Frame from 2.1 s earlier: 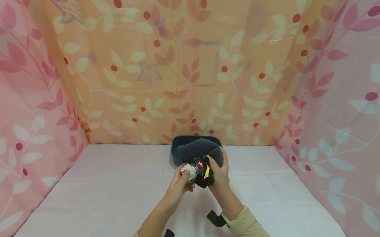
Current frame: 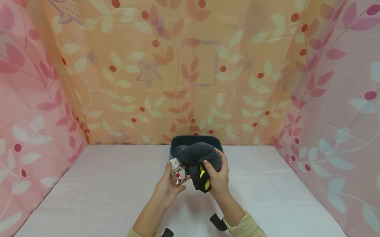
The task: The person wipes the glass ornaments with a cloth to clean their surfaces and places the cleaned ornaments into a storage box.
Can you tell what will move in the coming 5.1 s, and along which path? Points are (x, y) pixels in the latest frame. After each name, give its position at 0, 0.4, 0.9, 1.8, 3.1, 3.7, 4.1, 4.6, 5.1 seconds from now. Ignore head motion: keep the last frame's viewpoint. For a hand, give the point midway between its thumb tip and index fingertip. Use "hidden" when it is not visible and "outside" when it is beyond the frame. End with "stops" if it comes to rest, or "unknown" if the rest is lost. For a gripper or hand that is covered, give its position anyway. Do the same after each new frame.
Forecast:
dark gray cloth with yellow patch: (202, 162) (201, 162) (190, 166) (194, 166) (197, 164) (202, 161) (198, 164) (199, 165) (204, 167)
snow globe with white base: (177, 171) (180, 171) (181, 176) (185, 176) (188, 172) (189, 169) (188, 169) stops
left hand: (175, 162) (181, 172) (182, 171) (185, 173) (190, 171) (186, 167) (186, 171) (187, 173) (185, 169)
right hand: (208, 156) (208, 156) (189, 164) (197, 160) (199, 160) (209, 154) (197, 161) (200, 161) (210, 156)

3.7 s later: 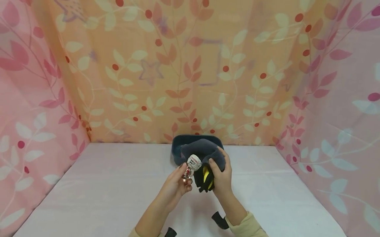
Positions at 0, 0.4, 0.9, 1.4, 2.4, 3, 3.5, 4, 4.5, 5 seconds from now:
left hand: (188, 166) (188, 170) (189, 172) (187, 168) (189, 173) (189, 171) (185, 168) (189, 172) (192, 174) (191, 175)
right hand: (211, 154) (199, 160) (201, 161) (212, 156) (201, 163) (205, 162) (215, 156) (198, 165) (201, 163) (210, 158)

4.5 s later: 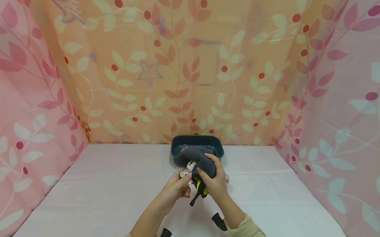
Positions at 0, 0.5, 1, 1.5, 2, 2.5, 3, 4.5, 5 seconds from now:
dark gray cloth with yellow patch: (200, 167) (204, 167) (207, 162) (196, 165) (198, 167) (202, 163) (197, 163) (209, 161) (199, 165)
left hand: (191, 174) (190, 175) (185, 167) (187, 170) (189, 173) (183, 170) (187, 170) (184, 169) (187, 174)
right hand: (201, 163) (209, 157) (213, 159) (196, 165) (198, 163) (209, 157) (197, 164) (212, 160) (199, 168)

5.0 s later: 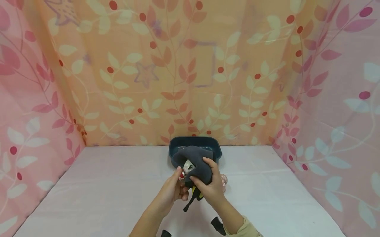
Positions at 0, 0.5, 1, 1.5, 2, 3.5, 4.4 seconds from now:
dark gray cloth with yellow patch: (197, 167) (199, 168) (197, 166) (197, 167) (204, 170) (200, 170) (233, 165)
snow globe with white base: (186, 171) (184, 173) (184, 179) (189, 180) (187, 176) (189, 171) (187, 153)
left hand: (184, 175) (181, 175) (183, 180) (187, 181) (184, 178) (189, 171) (186, 151)
right hand: (196, 169) (202, 165) (198, 164) (199, 162) (208, 160) (205, 163) (243, 153)

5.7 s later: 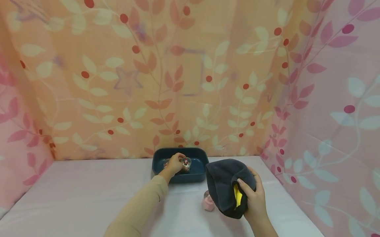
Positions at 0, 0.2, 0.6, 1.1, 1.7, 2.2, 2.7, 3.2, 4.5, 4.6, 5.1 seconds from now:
dark gray cloth with yellow patch: (230, 186) (231, 186) (232, 186) (239, 185) (242, 184) (242, 184) (242, 183) (242, 182) (241, 185) stops
snow globe with pink base: (208, 201) (208, 201) (208, 201) (208, 201) (208, 201) (208, 201) (208, 201) (210, 199) (207, 200) (205, 199) (195, 195)
left hand: (185, 164) (183, 164) (183, 161) (178, 163) (184, 181) (193, 195) (203, 200) (208, 201) (207, 204) (205, 203) (197, 198)

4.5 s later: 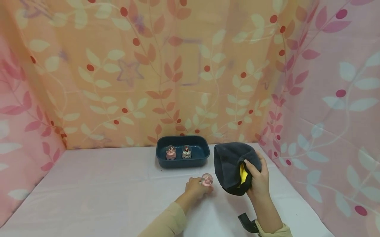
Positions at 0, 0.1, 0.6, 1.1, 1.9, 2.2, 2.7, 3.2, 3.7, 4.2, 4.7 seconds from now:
dark gray cloth with yellow patch: (236, 167) (236, 168) (235, 167) (231, 168) (215, 167) (205, 164) (186, 170) (186, 167) (188, 165) (193, 167) (192, 164)
snow globe with pink base: (207, 182) (205, 181) (195, 177) (192, 178) (183, 174) (180, 172) (175, 178) (179, 179) (181, 177) stops
left hand: (207, 186) (205, 185) (197, 180) (195, 183) (186, 178) (183, 177) (182, 179) (186, 178) (187, 179) (187, 179) (185, 173)
right hand: (249, 155) (250, 155) (247, 155) (243, 155) (224, 156) (214, 156) (187, 173) (185, 169) (194, 156) (202, 154) (198, 165)

